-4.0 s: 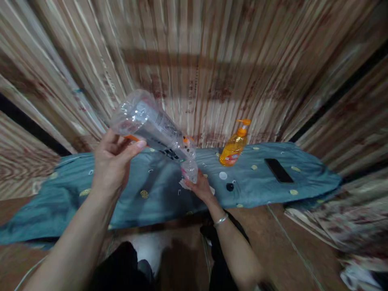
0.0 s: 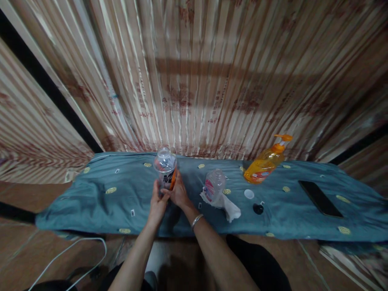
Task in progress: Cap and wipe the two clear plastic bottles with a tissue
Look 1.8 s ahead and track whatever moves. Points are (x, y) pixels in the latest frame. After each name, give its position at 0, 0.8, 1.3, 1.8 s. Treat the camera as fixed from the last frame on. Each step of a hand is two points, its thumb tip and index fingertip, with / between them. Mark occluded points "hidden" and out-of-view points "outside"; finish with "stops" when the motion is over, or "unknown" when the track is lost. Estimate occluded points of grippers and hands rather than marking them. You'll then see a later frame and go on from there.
black bottle cap: (258, 209) (258, 209) (256, 204) (226, 164)
left hand: (170, 190)/(158, 179) (177, 198)/(173, 197) (221, 197)/(203, 172) unknown

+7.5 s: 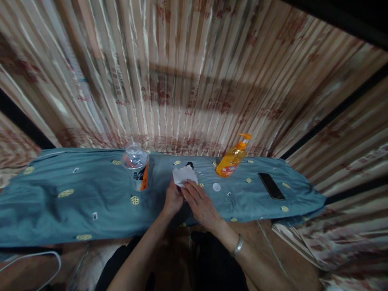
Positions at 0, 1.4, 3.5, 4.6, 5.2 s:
small clear bottle with pink label: hidden (174, 182) hidden (225, 183) (225, 183)
black bottle cap: (190, 165) (171, 160) hidden (241, 167) (241, 167)
white bottle cap: (216, 187) (216, 187) (216, 187) (178, 175) (130, 148)
white tissue: (184, 175) (190, 206) (185, 200) (168, 207) (168, 207)
left hand: (188, 188)/(185, 175) (181, 181)/(168, 169) (193, 202)/(195, 189) (146, 183)/(120, 168) (149, 179)/(133, 165)
right hand: (191, 200)/(178, 189) (184, 193)/(186, 198) unknown

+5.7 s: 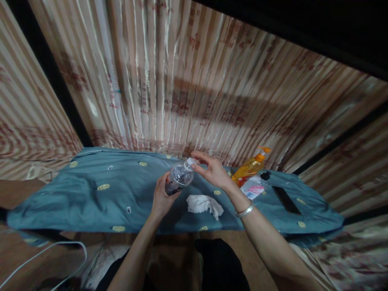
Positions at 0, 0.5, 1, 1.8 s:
white bottle cap: (190, 163) (196, 170) stops
right hand: (189, 166)/(187, 157) (196, 176)/(189, 165) (192, 175)/(197, 174) (193, 175)/(191, 170)

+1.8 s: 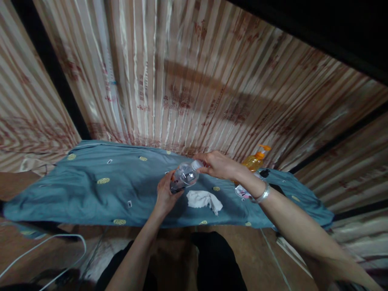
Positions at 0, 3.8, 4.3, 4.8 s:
large clear bottle with orange and black label: (183, 177) (173, 176) (182, 184) hidden
white bottle cap: (197, 165) (175, 154) (185, 167) hidden
white tissue: (204, 200) (181, 195) (190, 206) (191, 203)
left hand: (180, 190)/(175, 172) (179, 184)/(168, 174) (188, 193)/(178, 179) unknown
right hand: (194, 171)/(193, 166) (186, 185)/(181, 177) (191, 181)/(183, 189) (193, 181)/(184, 179)

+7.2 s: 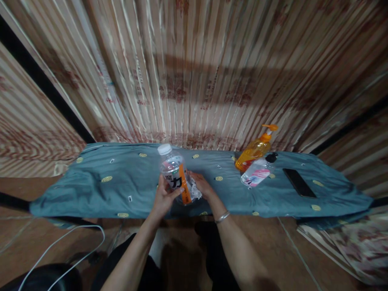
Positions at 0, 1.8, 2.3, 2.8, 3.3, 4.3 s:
large clear bottle with orange and black label: (175, 174) (159, 165) (160, 166) (161, 166) (162, 165) hidden
white bottle cap: (164, 150) (155, 146) (157, 147) (158, 146) (160, 146) hidden
white tissue: hidden (225, 172) (182, 174) (224, 177) (203, 184) (197, 186)
left hand: (183, 187)/(170, 174) (166, 177)/(155, 167) (167, 178)/(154, 167) unknown

